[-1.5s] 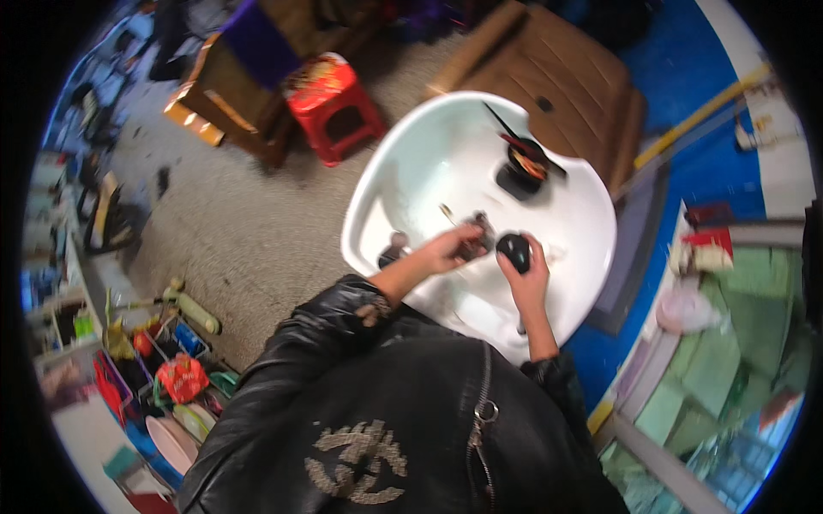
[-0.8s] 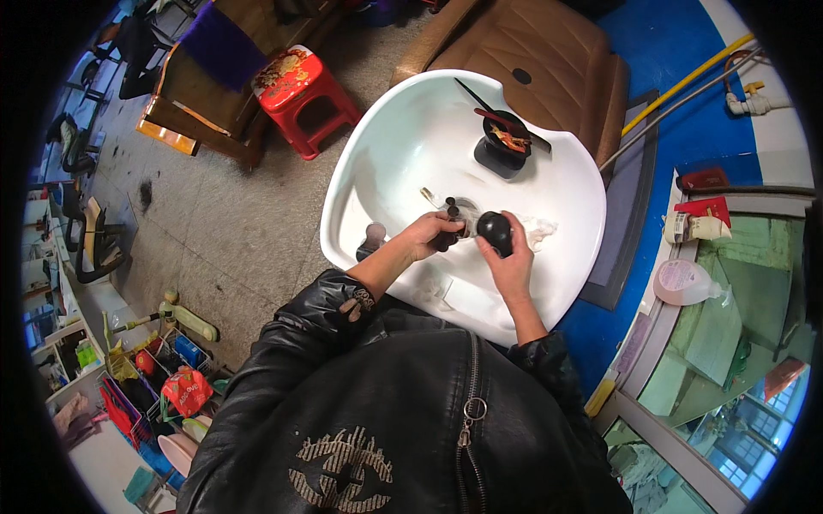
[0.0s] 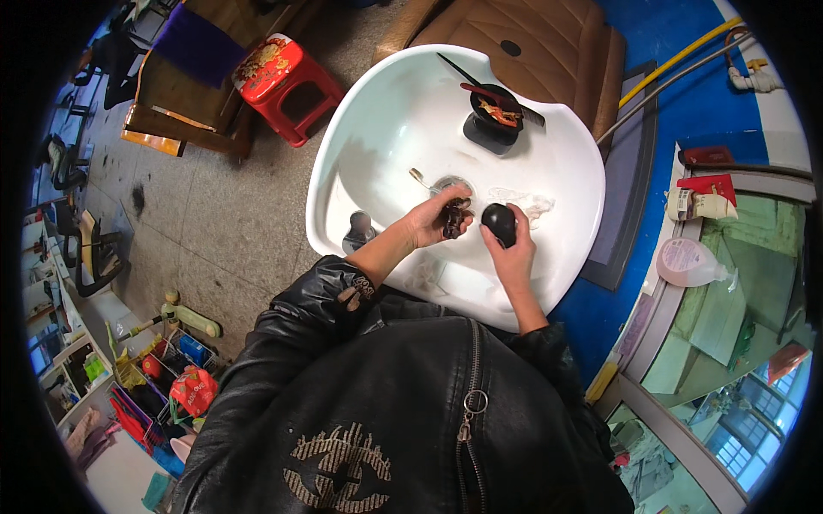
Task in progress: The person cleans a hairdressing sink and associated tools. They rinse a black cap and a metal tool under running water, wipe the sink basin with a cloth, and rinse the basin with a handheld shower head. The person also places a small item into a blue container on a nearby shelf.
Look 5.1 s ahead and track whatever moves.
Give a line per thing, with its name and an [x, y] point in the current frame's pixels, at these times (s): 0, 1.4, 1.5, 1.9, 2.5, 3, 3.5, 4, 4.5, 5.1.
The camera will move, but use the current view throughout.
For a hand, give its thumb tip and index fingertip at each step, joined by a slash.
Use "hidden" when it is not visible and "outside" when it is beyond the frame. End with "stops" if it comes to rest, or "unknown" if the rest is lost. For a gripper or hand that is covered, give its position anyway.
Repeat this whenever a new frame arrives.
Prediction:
black handheld shower head: [499, 224] [483, 250] [477, 252] [503, 255] [502, 255] [528, 286] [516, 284] stops
bunch of dark brown hair clips: [454, 217] [470, 245] [461, 234] [459, 234] [466, 235] [441, 229] [436, 220] [432, 201] [403, 174] [404, 177]
left hand: [459, 187]/[473, 195] [479, 210]/[489, 222] [462, 205]/[477, 217] [464, 207]/[476, 224] [471, 212]/[483, 224] [447, 206]/[453, 217] [437, 194]/[449, 213] [444, 218]/[437, 185] [414, 187]/[406, 162] [417, 190]/[405, 164]
right hand: [484, 228]/[510, 206] [484, 215]/[466, 219] [479, 225]/[465, 226] [481, 267]/[504, 235] [488, 264]/[507, 238] [516, 288]/[538, 266] [473, 252]/[480, 264] [483, 250]/[484, 246] [510, 144]/[512, 142] [501, 117]/[510, 100]

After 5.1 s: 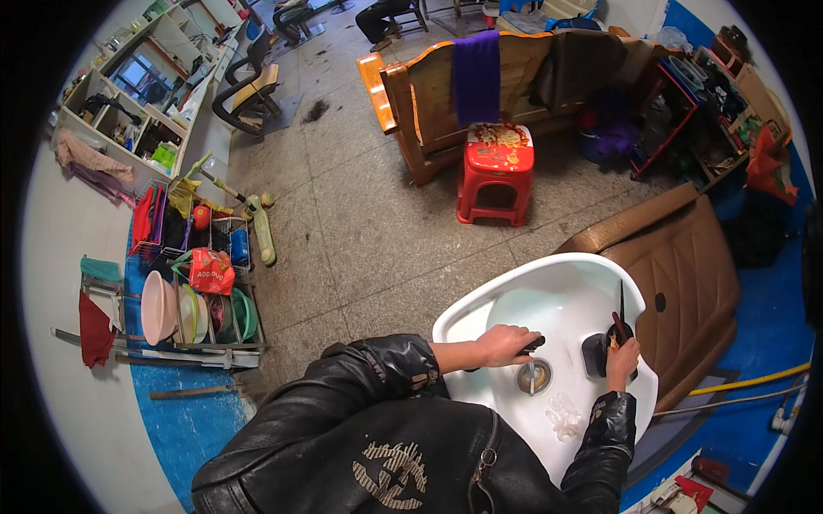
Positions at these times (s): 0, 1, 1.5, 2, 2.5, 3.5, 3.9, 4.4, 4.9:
bunch of dark brown hair clips: [530, 344] [525, 342] [523, 342] [541, 330] [552, 367] [529, 372] [536, 329] [514, 312] [527, 317]
dark red comb: [621, 333] [634, 337] [620, 350] [616, 374] [556, 387] [560, 369] [556, 385] [515, 375] [598, 390]
black tint brush: [622, 307] [622, 307] [622, 307] [643, 341] [589, 342] [546, 370] [561, 377] [513, 374] [597, 390]
orange hair clips: [616, 349] [616, 349] [617, 352] [618, 355] [569, 357] [567, 353] [560, 372] [518, 370] [617, 389]
left hand: [530, 360]/[538, 336] [524, 357]/[532, 333] [521, 357]/[529, 333] [546, 342]/[539, 334] [571, 353]/[571, 361] [551, 364]/[544, 369] [545, 310]/[548, 328] [523, 295]/[525, 308] [540, 322]/[534, 319]
right hand: [613, 350]/[628, 343] [630, 351]/[638, 344] [617, 340]/[619, 341] [616, 357]/[614, 355] [549, 378]/[559, 363] [561, 350]/[562, 351] [561, 375]/[562, 373] [524, 374]/[527, 377] [616, 371]/[613, 377]

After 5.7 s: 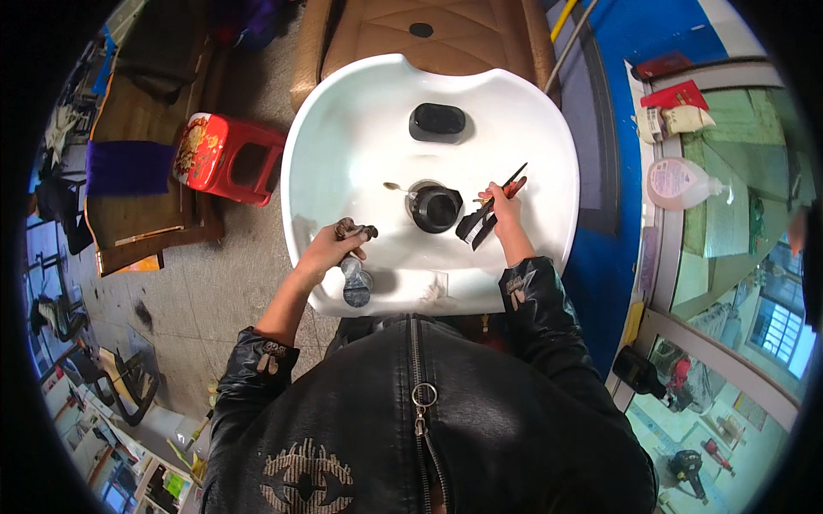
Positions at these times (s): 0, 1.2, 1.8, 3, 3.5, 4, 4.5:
black handheld shower head: [518, 270] [518, 270] [518, 270] [519, 264] [517, 237] [530, 245] [518, 266]
bunch of dark brown hair clips: [354, 231] [482, 219] [495, 216] [471, 211] [473, 213] [466, 217] [475, 227]
dark red comb: [496, 212] [504, 226] [510, 228] [481, 227] [486, 229] [471, 231] [479, 248]
black tint brush: [487, 207] [496, 228] [496, 234] [475, 227] [474, 231] [466, 227] [474, 243]
orange hair clips: [504, 191] [499, 235] hidden [475, 237] [483, 231] [470, 232] [478, 244]
left hand: [367, 240]/[365, 243] [500, 229]/[493, 227] [506, 235]/[502, 229] [491, 228]/[489, 217] [492, 225]/[494, 219] [480, 211]/[484, 213] [490, 223]/[498, 227]
right hand: [489, 187]/[490, 191] [498, 207]/[492, 217] [504, 222]/[497, 219] [514, 278]/[524, 255] [507, 249]/[521, 227] [512, 253]/[530, 230] [522, 243]/[518, 242]

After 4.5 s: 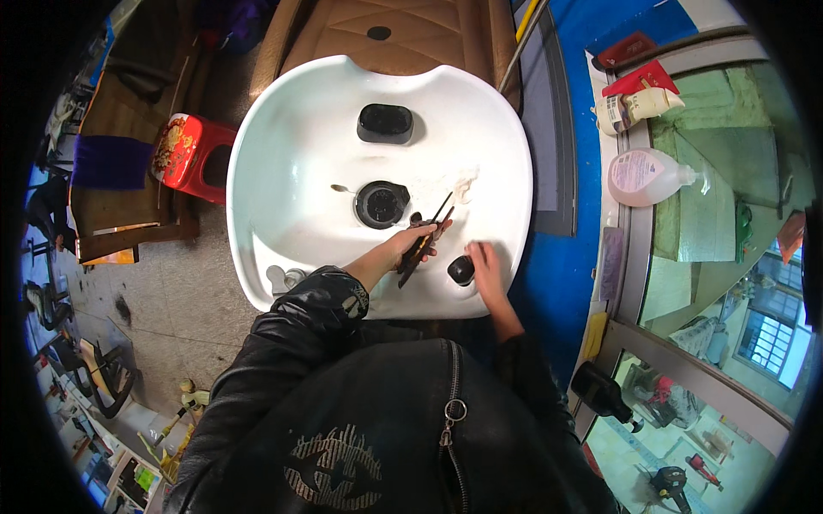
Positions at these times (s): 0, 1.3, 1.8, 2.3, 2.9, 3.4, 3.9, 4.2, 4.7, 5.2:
bunch of dark brown hair clips: [419, 229] [405, 206] [420, 215] [428, 212] [460, 222] [430, 235] [427, 243] [417, 232] [412, 236] [460, 183]
black mixing bowl: [381, 204] [381, 204] [381, 204] [381, 204] [381, 204] [381, 203] [394, 192] [363, 188] [312, 224] [443, 232]
dark red comb: [423, 251] [443, 240] [442, 239] [442, 232] [465, 244] [436, 257] [437, 261] [428, 239] [413, 219] [486, 193]
black tint brush: [418, 245] [433, 239] [434, 238] [433, 230] [462, 237] [435, 237] [430, 246] [419, 233] [417, 234] [478, 205]
orange hair clips: [422, 247] [421, 263] [424, 261] [424, 251] [452, 254] [425, 201] [425, 201] [417, 199] [405, 197] [453, 168]
left hand: [434, 224]/[445, 229] [417, 212]/[409, 210] [428, 222]/[429, 223] [419, 209]/[430, 222] [450, 246]/[446, 252] [367, 213]/[353, 211] [402, 204]/[382, 193] [354, 219]/[361, 214] [313, 258]/[318, 250] [439, 229]/[440, 229]
right hand: [468, 246]/[467, 246] [438, 204]/[441, 208] [432, 199]/[428, 206] [442, 189]/[442, 198] [479, 205]/[472, 212] [439, 211]/[436, 219] [429, 214]/[430, 222] [409, 204]/[416, 206] [399, 213]/[409, 212] [463, 155]/[456, 155]

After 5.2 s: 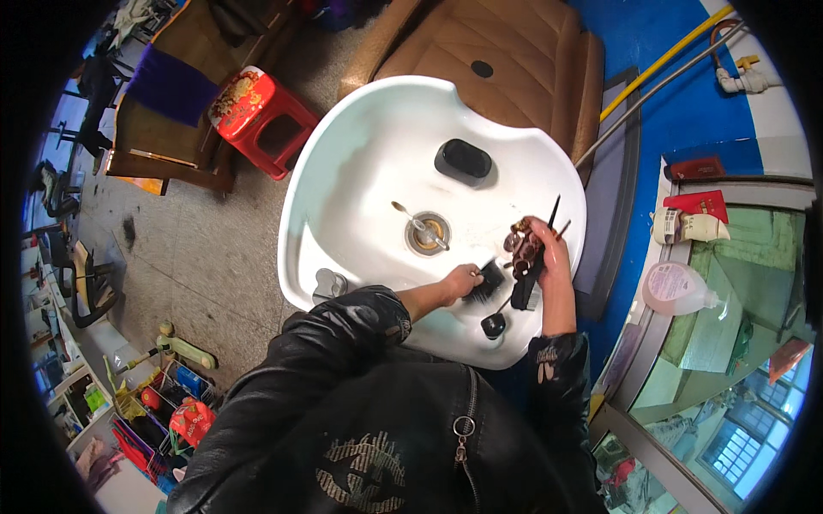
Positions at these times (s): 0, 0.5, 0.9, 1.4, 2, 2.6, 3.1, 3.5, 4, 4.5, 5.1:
bunch of dark brown hair clips: [521, 247] [489, 234] [474, 227] [466, 243] [454, 228] [438, 76] outside outside outside outside outside
black mixing bowl: [485, 283] [391, 248] [407, 244] [368, 202] [209, 156] [257, 44] [283, 3] outside outside outside outside
dark red comb: [540, 263] [502, 261] [492, 248] [472, 272] [444, 248] [408, 104] outside outside outside outside outside
black tint brush: [530, 272] [494, 259] [484, 254] [474, 261] [455, 244] [418, 118] outside outside outside outside outside
orange hair clips: [521, 233] [489, 249] hidden hidden hidden hidden hidden hidden hidden hidden hidden
left hand: [480, 277]/[480, 277] [384, 270]/[385, 265] [394, 243]/[392, 240] [349, 187]/[358, 189] [208, 152]/[211, 153] [256, 48]/[258, 47] [277, 7]/[278, 7] outside outside outside outside
right hand: [533, 223]/[525, 219] [502, 213]/[498, 216] [485, 204]/[480, 203] [472, 219]/[476, 220] [467, 210]/[468, 215] [463, 67]/[449, 68] outside outside outside outside outside

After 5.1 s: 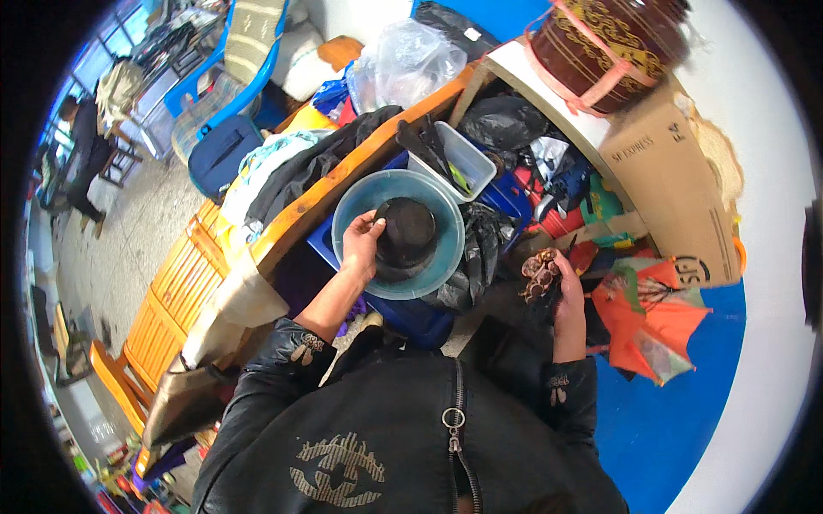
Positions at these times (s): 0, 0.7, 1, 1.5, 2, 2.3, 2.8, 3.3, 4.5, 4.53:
bunch of dark brown hair clips: [539, 272] [399, 228] [411, 253] [392, 255] [388, 256] [392, 255] [396, 255] [398, 254] [405, 273] [404, 273]
dark red comb: [491, 342] [437, 222] [425, 237] [454, 186] [493, 109] [459, 153] [462, 141] [478, 159] stops
black tint brush: [545, 303] [430, 247] [435, 252] [421, 256] [413, 255] [416, 255] [421, 255] [428, 253] [418, 261] [419, 260]
orange hair clips: hidden [392, 224] [391, 236] [388, 217] [386, 219] [389, 220] [392, 221] [392, 218] [419, 174] [413, 175]
left hand: [382, 220]/[382, 212] [423, 224]/[386, 200] [414, 234]/[388, 215] [394, 235]/[389, 220] [391, 237]/[387, 224] [394, 239]/[389, 227] [398, 237]/[395, 224] [397, 236]/[399, 224] [389, 253]/[384, 240] [388, 252]/[383, 240]
right hand: [557, 256]/[550, 252] [383, 195]/[385, 207] [372, 208]/[381, 208] [429, 124]/[417, 154] [486, 109]/[481, 101] [467, 168]/[443, 161] [464, 172]/[447, 168] [418, 227]/[413, 222] [422, 183]/[420, 177] [417, 183]/[416, 177]

